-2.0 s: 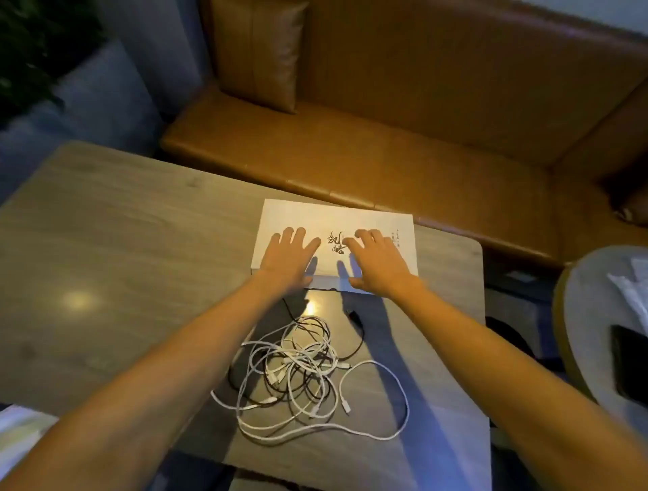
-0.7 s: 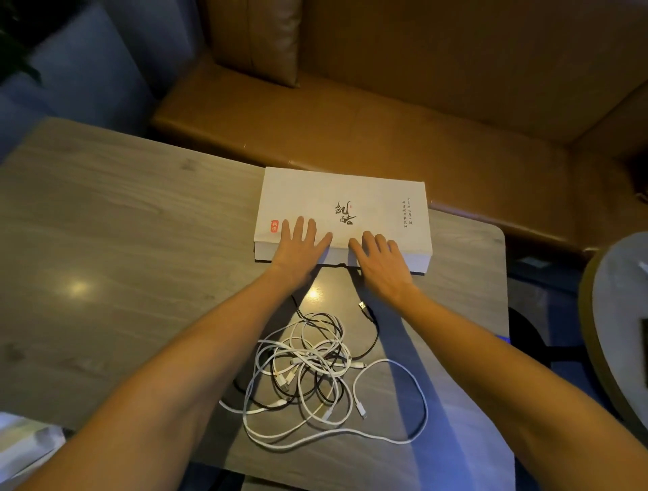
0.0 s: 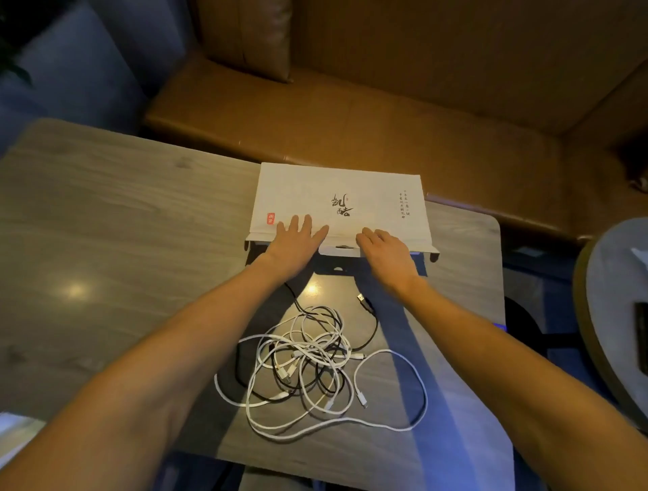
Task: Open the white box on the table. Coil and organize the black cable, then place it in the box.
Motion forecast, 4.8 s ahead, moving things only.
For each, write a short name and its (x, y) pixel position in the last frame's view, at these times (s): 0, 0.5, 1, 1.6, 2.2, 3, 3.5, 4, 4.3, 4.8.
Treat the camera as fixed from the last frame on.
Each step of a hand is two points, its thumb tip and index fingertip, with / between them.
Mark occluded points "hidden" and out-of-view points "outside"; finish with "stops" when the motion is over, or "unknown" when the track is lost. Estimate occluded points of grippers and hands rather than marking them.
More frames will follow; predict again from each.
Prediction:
white cardboard box: (341, 218) (344, 254) (352, 244) (355, 239) (350, 238) (352, 210) stops
left hand: (296, 254)/(323, 224) (298, 214)/(333, 186) (345, 180)/(348, 132) (353, 176)/(353, 132) (312, 291)/(305, 238) (309, 272)/(299, 224) (328, 320)/(346, 286) (346, 290)/(348, 284) (349, 275)/(348, 293) (321, 255)/(333, 268)
right hand: (373, 263)/(367, 247) (418, 227)/(394, 216) (414, 183)/(402, 147) (376, 183)/(390, 139) (361, 303)/(377, 256) (382, 291)/(399, 259) (362, 317)/(375, 307) (357, 306)/(364, 301) (351, 282)/(350, 277) (341, 261)/(338, 266)

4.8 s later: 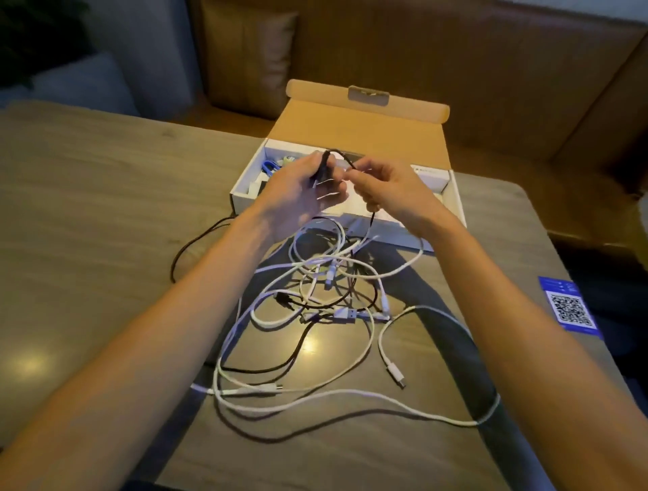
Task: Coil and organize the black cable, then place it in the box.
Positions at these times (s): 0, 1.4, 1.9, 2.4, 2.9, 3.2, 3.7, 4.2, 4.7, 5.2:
black USB cable: (324, 253) (361, 222) (371, 208) (343, 183) (349, 188) (339, 151) (348, 178) (349, 149) (334, 180) (334, 184)
left hand: (324, 158)/(340, 170) (342, 135)/(371, 133) (328, 155)/(339, 178) (333, 137)/(354, 132) (353, 155)/(366, 185) (327, 113)/(357, 108) (352, 158)/(357, 187) (352, 123)/(382, 107) (363, 173)/(352, 199) (342, 139)/(344, 171)
right hand: (350, 170)/(347, 183) (368, 163)/(354, 186) (373, 161)/(366, 169) (336, 197)/(336, 214) (374, 155)/(384, 157) (348, 180)/(339, 204) (367, 173)/(373, 174) (344, 187)/(335, 213) (351, 178)/(343, 188) (355, 193)/(349, 185)

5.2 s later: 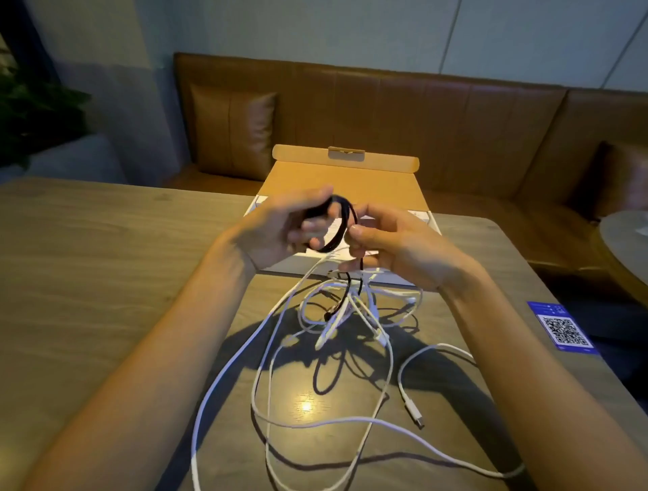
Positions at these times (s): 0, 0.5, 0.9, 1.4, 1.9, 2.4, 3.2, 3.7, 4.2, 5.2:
black USB cable: (334, 223) (335, 192) (331, 223) (324, 223) (329, 220) (327, 234) (315, 236) (316, 228) (331, 249) (335, 194)
tangled white cables: (344, 322) (344, 322) (350, 310) (338, 305) (335, 287) (328, 287) (315, 287) (324, 293) (318, 314) (352, 333)
left hand: (333, 188)/(337, 215) (337, 191)/(346, 180) (339, 215)/(326, 239) (357, 235)/(331, 246) (368, 252)/(342, 240) (347, 256)/(330, 260) (327, 256)/(312, 262) (343, 253)/(334, 248) (352, 279)/(338, 275) (330, 190)/(347, 183)
right hand: (348, 234)/(342, 228) (338, 242)/(328, 249) (335, 248)/(324, 246) (346, 247)/(345, 248) (357, 218)/(352, 218) (363, 214)/(354, 213) (368, 233)/(365, 232) (356, 218)/(352, 221) (386, 183)/(372, 195) (338, 240)/(331, 245)

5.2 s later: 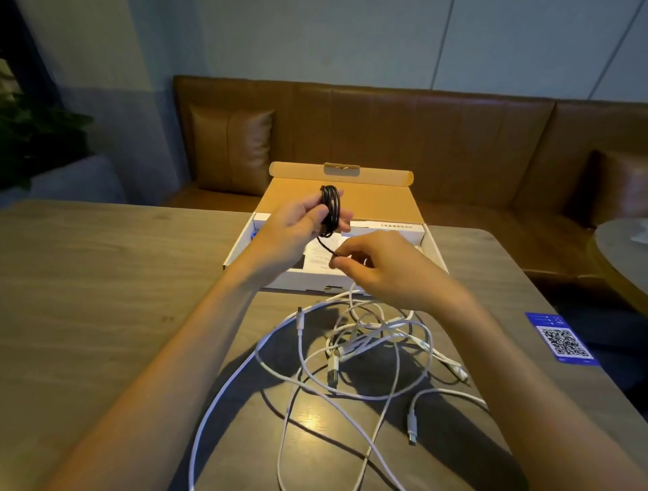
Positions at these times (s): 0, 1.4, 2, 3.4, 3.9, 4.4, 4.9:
black USB cable: (329, 212) (354, 227) (351, 229) (345, 239) (349, 241) (357, 228) (357, 226)
left hand: (324, 208)/(341, 200) (349, 213)/(361, 203) (352, 209)/(355, 194) (342, 218)/(351, 216) (344, 236)/(347, 216) (345, 222)/(343, 215) (341, 217)/(352, 218)
right hand: (333, 257)/(327, 262) (373, 204)/(364, 204) (361, 218)/(354, 225) (368, 222)/(372, 222) (366, 228)/(362, 220) (381, 213)/(383, 218) (377, 215)/(367, 202)

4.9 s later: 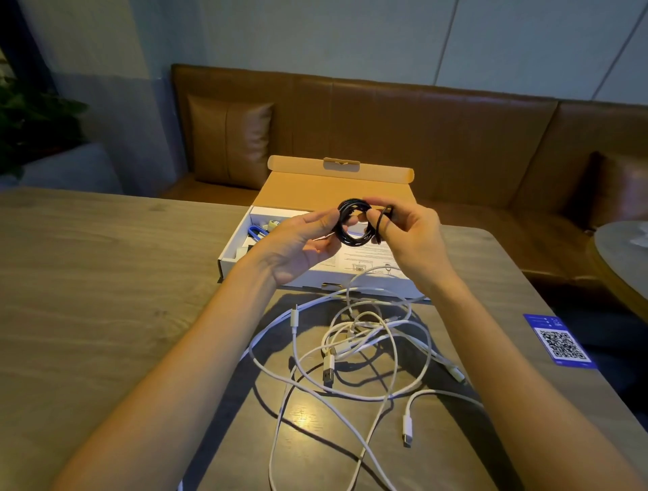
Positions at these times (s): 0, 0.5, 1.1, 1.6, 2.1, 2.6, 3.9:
black USB cable: (356, 223) (368, 228) (363, 226) (359, 222) (354, 232) (359, 230) (364, 229)
left hand: (340, 213)/(351, 214) (360, 228)/(358, 215) (351, 211)/(353, 201) (348, 206)/(354, 193) (342, 215)/(358, 207) (348, 214)/(350, 198) (351, 229)/(373, 205)
right hand: (377, 211)/(367, 198) (377, 210)/(369, 191) (377, 211)/(359, 201) (369, 234)/(360, 201) (367, 219)/(353, 210) (370, 218)/(358, 204) (376, 214)/(368, 208)

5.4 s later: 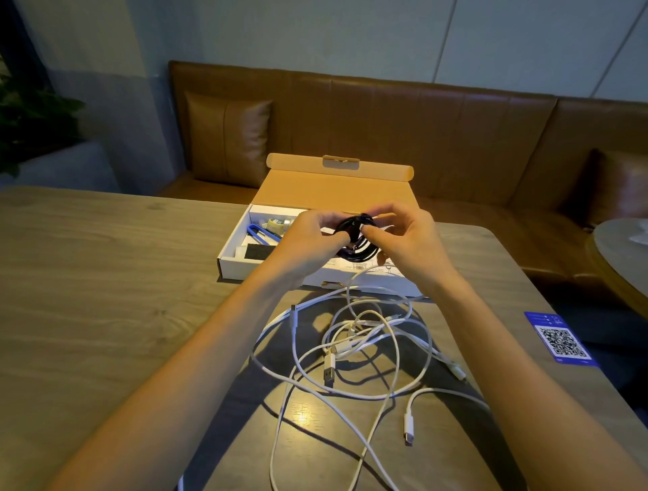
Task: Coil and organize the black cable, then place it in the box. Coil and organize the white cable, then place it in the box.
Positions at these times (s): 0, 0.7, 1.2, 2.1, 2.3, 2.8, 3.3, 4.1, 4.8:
black USB cable: (357, 238) (365, 249) (360, 224) (380, 240) (381, 241) (377, 250) stops
tangled white cables: (346, 345) (346, 345) (346, 345) (346, 345) (346, 345) (346, 345) (362, 347) (353, 320) (348, 326)
left hand: (351, 232)/(360, 219) (358, 245)/(358, 229) (356, 223)/(356, 209) (364, 246)/(378, 228) (364, 245)/(377, 227) (378, 239)/(381, 238) (359, 311)/(362, 304) (353, 249)/(360, 265) (330, 252)/(346, 264)
right hand: (363, 225)/(365, 214) (371, 236)/(373, 231) (368, 217)/(369, 215) (389, 239)/(392, 240) (397, 228)/(397, 232) (377, 241)/(372, 238) (380, 275)/(375, 275) (352, 270)/(342, 263) (354, 306)/(356, 303)

